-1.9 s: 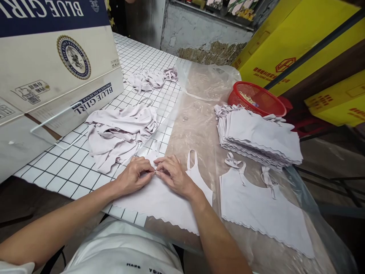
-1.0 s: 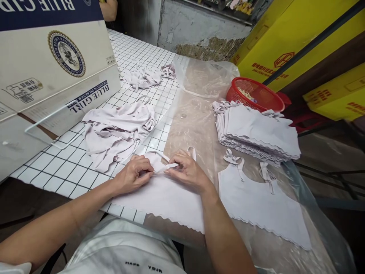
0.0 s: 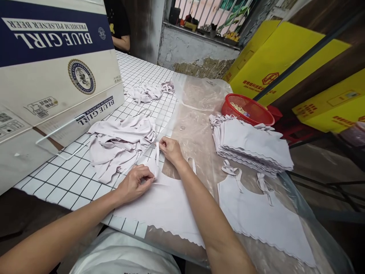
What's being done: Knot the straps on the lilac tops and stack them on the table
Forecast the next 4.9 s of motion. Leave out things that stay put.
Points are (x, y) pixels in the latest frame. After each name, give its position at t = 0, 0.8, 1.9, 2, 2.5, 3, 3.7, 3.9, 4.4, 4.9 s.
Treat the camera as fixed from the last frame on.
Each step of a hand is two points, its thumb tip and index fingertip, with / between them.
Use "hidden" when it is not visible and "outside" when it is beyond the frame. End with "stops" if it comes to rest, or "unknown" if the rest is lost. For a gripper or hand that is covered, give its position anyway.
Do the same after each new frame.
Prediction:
left hand: (152, 177)/(152, 183) (154, 179)/(153, 180) (151, 183)/(149, 186) (151, 183)/(149, 186) (152, 183)/(149, 186) (154, 183)/(150, 186) stops
right hand: (158, 143)/(160, 148) (157, 174)/(159, 177) (152, 180)/(154, 184) (151, 180)/(154, 184) (152, 181)/(153, 183) (154, 181)/(156, 184) (154, 180)/(158, 184) (154, 181)/(161, 187) (154, 178)/(161, 184) (155, 181)/(164, 185)

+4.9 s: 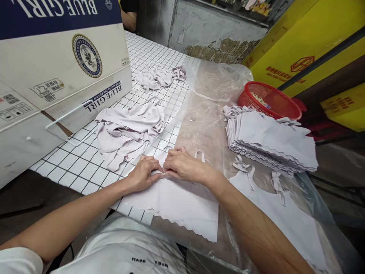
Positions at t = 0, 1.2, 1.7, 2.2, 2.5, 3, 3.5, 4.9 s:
lilac scalloped camisole top: (174, 198) (179, 201) (179, 216) hidden outside (328, 244) (313, 244) (264, 212)
left hand: (162, 175)/(162, 176) (138, 176)/(136, 173) (133, 193)/(119, 195) (175, 180)/(165, 162) (317, 141)/(286, 126) (277, 229)/(255, 209) (267, 231)/(245, 214) (188, 159)/(194, 152)
right hand: (163, 173)/(172, 177) (205, 185)/(207, 184) (215, 222)/(217, 233) (307, 224)/(306, 234) outside (320, 220)/(333, 236) (325, 251)/(328, 260) (291, 212)/(293, 196)

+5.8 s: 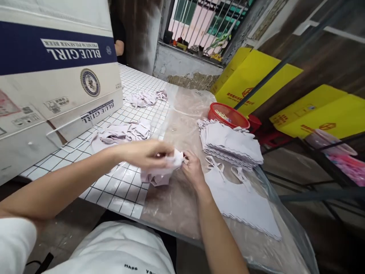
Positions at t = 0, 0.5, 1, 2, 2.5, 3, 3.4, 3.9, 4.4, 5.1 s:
lilac scalloped camisole top: (162, 169) (164, 196) (172, 170) (160, 194) (167, 199) (165, 202) (169, 198) (166, 187) (192, 168) (159, 179)
left hand: (183, 161)/(174, 161) (159, 186)/(155, 179) (146, 147)/(152, 150) (145, 180)/(134, 186) (138, 202)/(136, 203) (133, 212)/(139, 213) (160, 181)/(153, 191) (163, 182)/(156, 181) (170, 184)/(165, 182) (169, 170)/(161, 177)
right hand: (177, 157)/(174, 154) (185, 180)/(188, 177) (207, 177)/(203, 175) (186, 184)/(185, 185) (206, 204)/(199, 204) (193, 208)/(189, 207) (162, 206)/(157, 205) (180, 179)/(178, 179) (220, 168)/(205, 157) (163, 178)/(160, 163)

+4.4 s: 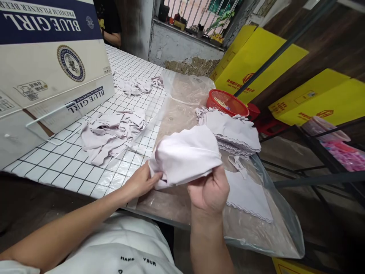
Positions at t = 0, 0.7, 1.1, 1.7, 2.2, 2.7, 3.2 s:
lilac scalloped camisole top: (185, 156) (150, 169) (156, 165) (178, 169) (166, 179) (155, 169) (162, 162)
left hand: (163, 173)/(158, 171) (158, 159)/(152, 166) (157, 156)/(159, 142) (150, 156)/(149, 154) (127, 173)/(123, 173) (135, 160)/(136, 155) (136, 138)/(131, 137)
right hand: (214, 154)/(199, 143) (154, 168)/(151, 152) (161, 151)/(163, 155) (224, 157)/(215, 169) (213, 168)/(211, 173) (184, 160)/(180, 156) (189, 146)/(189, 146)

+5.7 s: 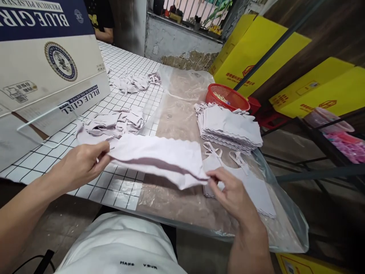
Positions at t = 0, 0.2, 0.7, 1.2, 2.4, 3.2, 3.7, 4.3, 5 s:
lilac scalloped camisole top: (159, 158) (151, 176) (150, 176) (153, 177) (164, 172) (170, 167) (161, 153) (166, 138) (161, 161)
left hand: (111, 155)/(102, 160) (110, 167)/(102, 170) (126, 152)/(127, 151) (125, 151)/(119, 150) (116, 138)/(108, 128) (187, 161)/(171, 156) (187, 128)/(174, 135) (140, 80)/(126, 86) (136, 157)/(138, 158)
right hand: (209, 176)/(204, 177) (198, 187)/(195, 188) (183, 165)/(182, 167) (183, 163)/(185, 167) (235, 174)/(235, 177) (180, 143)/(178, 144) (169, 159)/(171, 147) (203, 154)/(205, 160) (180, 158)/(177, 157)

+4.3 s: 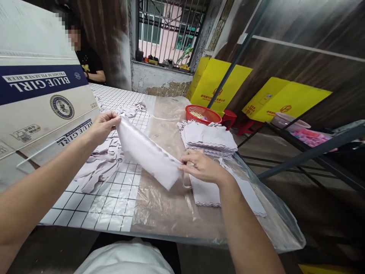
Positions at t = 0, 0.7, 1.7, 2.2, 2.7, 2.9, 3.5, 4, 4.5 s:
lilac scalloped camisole top: (149, 155) (150, 177) (154, 174) (149, 177) (152, 180) (152, 182) (150, 181) (149, 182) (150, 179)
left hand: (125, 115)/(116, 120) (127, 176)/(129, 178) (137, 171)/(143, 169) (129, 176)/(142, 167) (136, 176)/(141, 170) (128, 179)/(134, 174) (116, 182)/(116, 187) (128, 166)/(127, 168) (118, 188)/(120, 187)
right hand: (180, 164)/(184, 168) (167, 171)/(164, 171) (151, 139)/(157, 142) (155, 168)/(155, 163) (198, 203)/(203, 211) (203, 219)/(207, 228) (183, 178)/(182, 179) (176, 177)/(177, 180) (181, 202)/(181, 201)

